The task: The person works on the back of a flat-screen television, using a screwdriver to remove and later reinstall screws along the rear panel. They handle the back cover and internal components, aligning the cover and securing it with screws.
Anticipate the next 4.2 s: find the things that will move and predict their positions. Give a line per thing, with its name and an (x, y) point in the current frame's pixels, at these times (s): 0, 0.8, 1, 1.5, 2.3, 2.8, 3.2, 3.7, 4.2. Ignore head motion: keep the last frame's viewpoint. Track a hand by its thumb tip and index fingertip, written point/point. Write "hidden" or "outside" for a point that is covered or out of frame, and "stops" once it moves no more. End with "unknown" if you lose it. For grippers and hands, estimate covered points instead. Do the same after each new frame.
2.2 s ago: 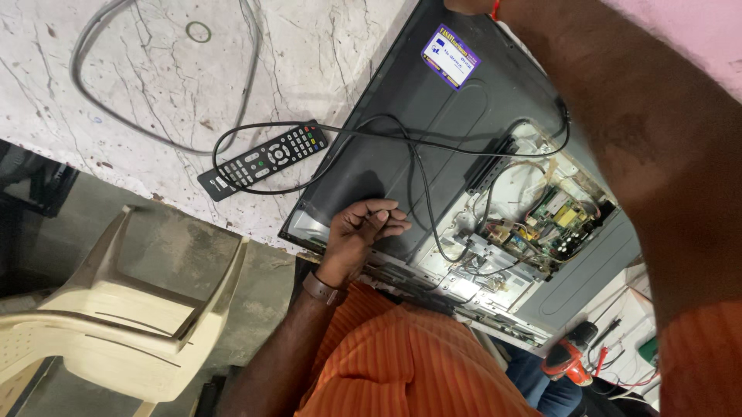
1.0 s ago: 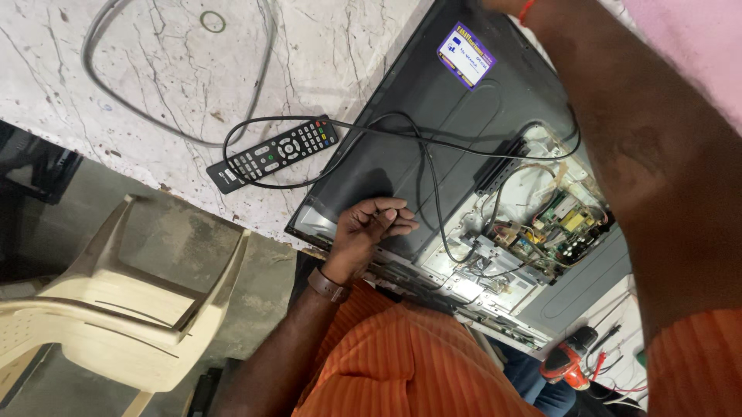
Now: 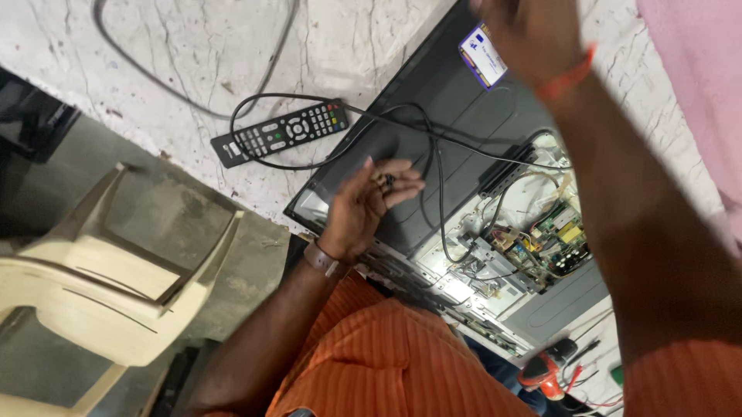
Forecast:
bunch of small dark screws: (386, 182) (369, 205) (368, 204) (370, 203) (364, 202) (358, 199) (351, 202) stops
left hand: (368, 160)/(405, 167) (366, 183)/(388, 190) (362, 183)/(387, 190) (365, 181)/(389, 189) (360, 179)/(383, 188) (356, 179)/(377, 188) (348, 179)/(371, 187) stops
right hand: (498, 9)/(494, 18) (433, 81)/(433, 72) (430, 73)/(429, 65) (428, 73)/(427, 66) (417, 76)/(427, 74) (413, 89)/(419, 83) (414, 77)/(425, 72) (422, 87)/(426, 77) (404, 77)/(424, 70)

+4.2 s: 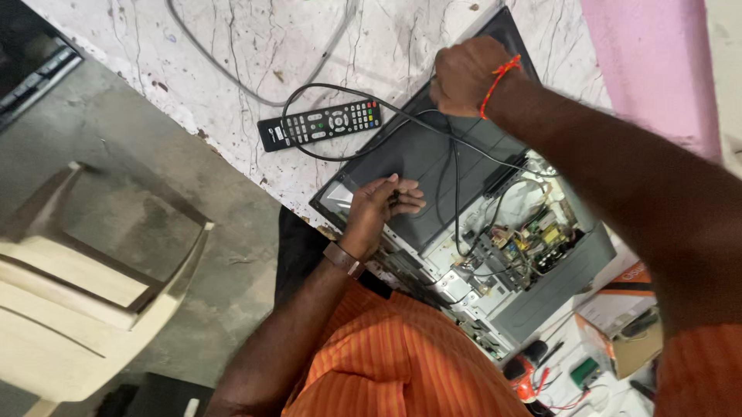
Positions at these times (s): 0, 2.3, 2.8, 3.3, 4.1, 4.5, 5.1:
small metal screwdriver: hidden hidden hidden (469, 113) (492, 281) (491, 285) (496, 287)
black power cord: (450, 136) (450, 136) (450, 136) (450, 136) (439, 122) (464, 109) (486, 78)
bunch of small dark screws: (394, 198) (403, 219) (410, 211) (406, 201) hidden hidden hidden
left hand: (393, 176)/(412, 186) (394, 199)/(413, 206) (403, 190)/(421, 198) (397, 183)/(421, 186) (335, 158)/(326, 175) (383, 107)/(373, 121) (377, 94)/(377, 110)

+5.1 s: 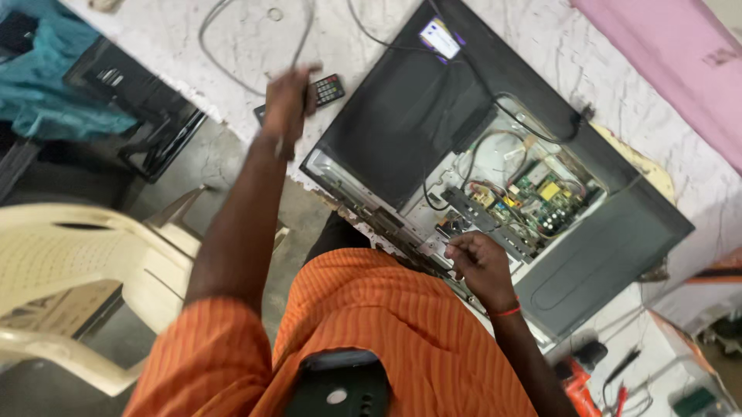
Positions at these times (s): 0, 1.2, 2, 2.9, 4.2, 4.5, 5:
small metal screwdriver: (457, 243) (322, 101) hidden hidden (312, 110) (310, 109) hidden
left hand: (305, 69)/(315, 85) (305, 147)/(306, 155) (319, 110)/(316, 107) (321, 117)/(319, 110) (317, 114)/(310, 108) stops
right hand: (450, 250)/(450, 245) (316, 103)/(317, 101) (313, 112)/(316, 105) (334, 119)/(331, 108) (313, 120)/(309, 107) stops

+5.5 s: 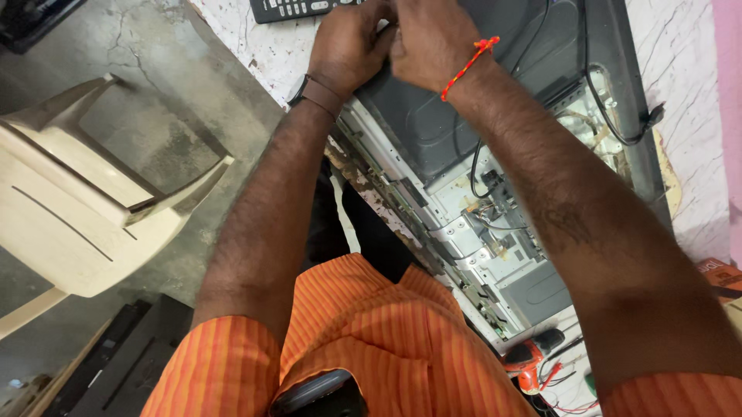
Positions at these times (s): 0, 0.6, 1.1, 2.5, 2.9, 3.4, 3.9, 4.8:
small metal screwdriver: hidden (443, 93) (381, 127) (399, 194) (398, 190) (397, 189) hidden hidden
left hand: (394, 32)/(393, 19) (342, 22)/(337, 33) (299, 148)/(302, 148) (395, 187)/(378, 178) (393, 186)/(377, 177) (392, 183)/(379, 174) (388, 187)/(393, 173) (386, 189)/(388, 185)
right hand: (400, 37)/(398, 18) (418, 92)/(422, 86) (376, 133)/(373, 124) (401, 192)/(399, 181) (402, 193)/(398, 185) (402, 193)/(398, 185) (389, 190)/(391, 182) (402, 202)/(401, 193)

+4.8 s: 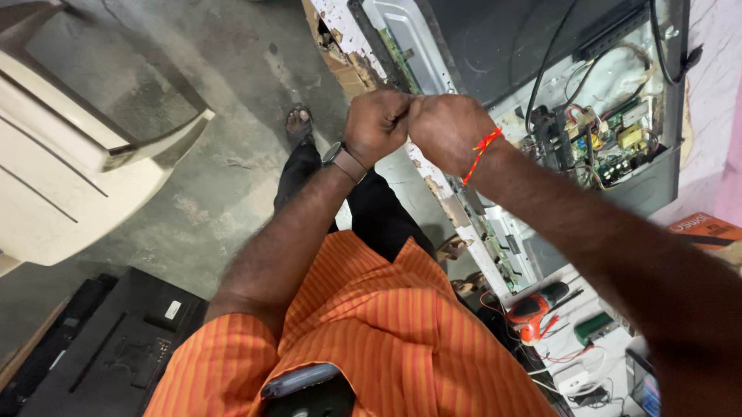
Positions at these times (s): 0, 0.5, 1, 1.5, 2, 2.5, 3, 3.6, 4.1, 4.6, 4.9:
small metal screwdriver: hidden (412, 110) (402, 112) (403, 115) (427, 140) (450, 163) (471, 184) (457, 194) (446, 173) hidden hidden
left hand: (415, 110)/(418, 104) (419, 113)/(415, 107) (410, 115)/(407, 110) (409, 118)/(412, 106) (410, 116)/(405, 102) (410, 125)/(412, 106) (427, 120)/(421, 119) (418, 180)/(419, 171) (440, 173)/(428, 158) (433, 172)/(442, 157) (432, 163)/(437, 154)
right hand: (432, 126)/(430, 115) (416, 117)/(431, 120) (413, 128)/(418, 110) (420, 132)/(416, 115) (415, 127)/(418, 115) (415, 130)/(422, 115) (466, 191)/(473, 181) (452, 192)/(455, 187) (453, 179)/(454, 171) (443, 177)/(444, 166) (438, 171)/(447, 163)

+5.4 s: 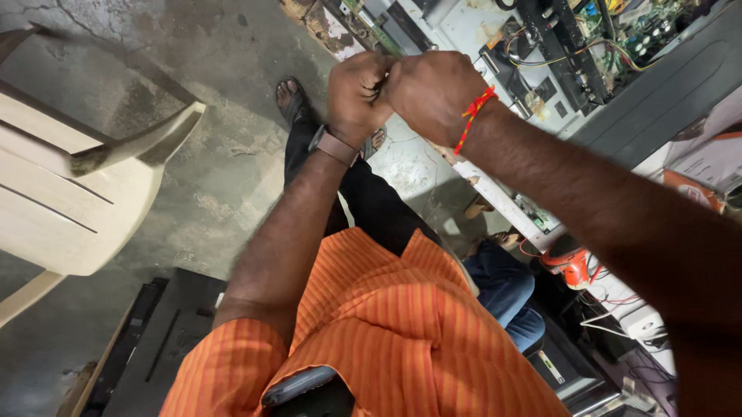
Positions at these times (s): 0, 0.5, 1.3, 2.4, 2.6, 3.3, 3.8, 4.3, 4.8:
small metal screwdriver: hidden hidden (388, 54) (388, 46) (409, 54) (489, 83) (494, 180) (526, 221) (517, 224)
left hand: (404, 74)/(399, 69) (398, 71)/(387, 69) (395, 60)/(379, 67) (394, 54)/(384, 49) (390, 64)/(385, 46) (394, 69)/(384, 67) (388, 115)/(381, 124) (429, 184)/(420, 184) (500, 211)/(489, 192)
right hand: (416, 99)/(417, 87) (393, 70)/(414, 63) (401, 72)/(407, 60) (395, 62)/(406, 49) (405, 69)/(397, 49) (477, 83)/(486, 83) (486, 180)/(488, 176) (518, 220)/(523, 214) (514, 225)/(523, 219)

